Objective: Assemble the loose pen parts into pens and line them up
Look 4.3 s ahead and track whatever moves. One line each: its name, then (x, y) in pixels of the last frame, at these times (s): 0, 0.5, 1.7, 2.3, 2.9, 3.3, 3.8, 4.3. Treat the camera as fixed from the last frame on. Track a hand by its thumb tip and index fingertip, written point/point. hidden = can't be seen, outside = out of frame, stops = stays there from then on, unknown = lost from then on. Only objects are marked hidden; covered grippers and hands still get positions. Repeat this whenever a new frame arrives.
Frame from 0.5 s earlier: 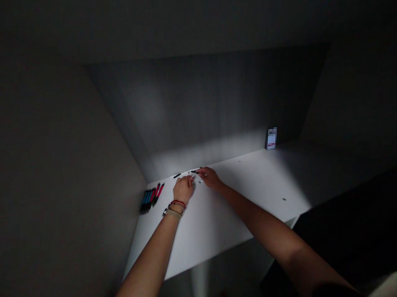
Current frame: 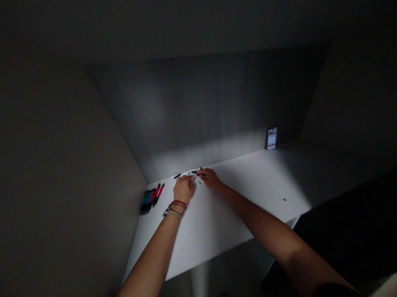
right hand: (200, 176)/(196, 175) (200, 177)/(196, 176) (199, 181)/(199, 179) (195, 178)/(198, 179) (195, 178)/(198, 179) (195, 177)/(198, 179) (198, 174)/(202, 181) (199, 171)/(205, 177)

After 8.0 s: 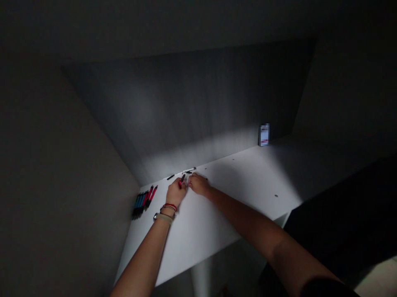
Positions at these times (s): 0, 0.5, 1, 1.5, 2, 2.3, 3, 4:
left hand: (184, 184)/(185, 182) (186, 187)/(187, 183) (185, 181)/(185, 182) (184, 178)/(186, 178) (187, 179)/(189, 181) (189, 180)/(191, 179) (188, 181)/(191, 177) (190, 177)/(191, 175)
right hand: (188, 184)/(188, 184) (189, 182)/(188, 183) (183, 179)/(184, 181) (188, 169)/(190, 171) (187, 171)/(189, 173) (188, 174)/(190, 175) (190, 175)/(194, 178) (189, 172)/(196, 179)

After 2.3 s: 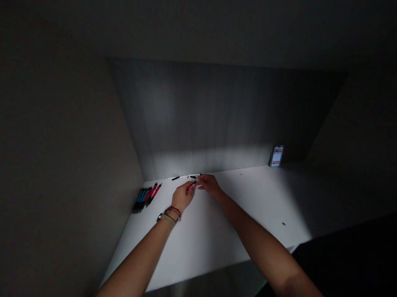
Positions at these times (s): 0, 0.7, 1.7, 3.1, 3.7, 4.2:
red pen: (190, 187) (190, 185) (192, 185) (203, 181) (208, 186) (203, 189)
black pen grip: (194, 183) (193, 184) (195, 183) (200, 188) (213, 193) (207, 196)
left hand: (194, 185)/(196, 185) (193, 186)/(196, 183) (196, 184)/(197, 182) (186, 178)/(190, 180) (182, 188)/(188, 183) (184, 180)/(185, 178)
right hand: (195, 179)/(196, 181) (197, 181)/(199, 185) (197, 178)/(202, 186) (207, 168)/(209, 173) (202, 172)/(202, 175) (198, 173)/(199, 177)

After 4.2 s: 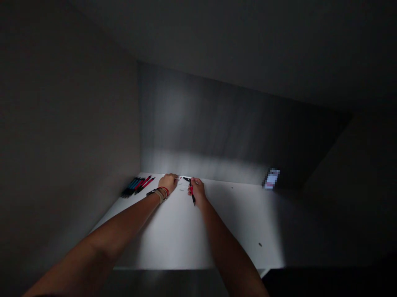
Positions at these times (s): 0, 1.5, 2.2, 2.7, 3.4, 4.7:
red pen: (192, 191) (187, 194) (185, 197) (183, 202) (184, 198) (180, 200)
black pen grip: (194, 200) (189, 200) (187, 204) (184, 208) (184, 205) (181, 207)
right hand: (191, 175)/(191, 180) (184, 181)/(184, 183) (184, 180)/(181, 184) (175, 186)/(175, 189) (183, 180)/(178, 186) (179, 185)/(180, 186)

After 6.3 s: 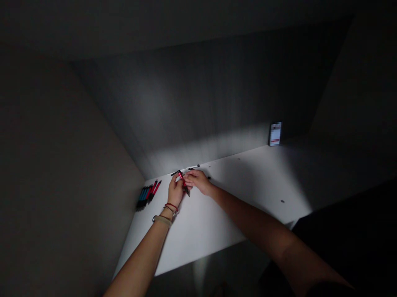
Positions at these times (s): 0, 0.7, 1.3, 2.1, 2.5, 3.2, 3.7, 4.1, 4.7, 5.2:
red pen: (184, 182) (179, 176) (181, 176) (182, 187) (182, 191) (184, 194) stops
left hand: (185, 178)/(183, 174) (177, 180)/(183, 173) (179, 179)/(185, 174) (182, 187)/(189, 182) (181, 191)/(187, 185) (185, 192)/(191, 187) stops
right hand: (183, 176)/(186, 176) (188, 174)/(190, 174) (188, 175)/(190, 174) (190, 175)/(195, 184) (190, 181)/(195, 189) (195, 181)/(201, 193) (196, 184)/(199, 188) stops

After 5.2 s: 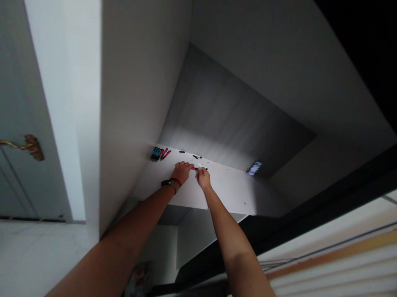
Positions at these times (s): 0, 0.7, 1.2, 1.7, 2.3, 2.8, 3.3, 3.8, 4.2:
red pen: (193, 168) (185, 168) (177, 160) (171, 154) stops
left hand: (188, 169)/(194, 167) (195, 170)/(190, 170) (180, 163)/(186, 156) (172, 156)/(174, 158) (173, 160)/(177, 160) (172, 162)/(178, 162) (173, 163)/(179, 162) (185, 164)/(189, 164) (188, 165)/(190, 162)
right hand: (200, 168)/(197, 173) (200, 168)/(197, 174) (199, 169)/(197, 174) (197, 169)/(194, 173) (193, 171)/(192, 176) (193, 172)/(193, 178) (193, 172)/(192, 178) (191, 174)/(192, 180) (198, 168)/(197, 170)

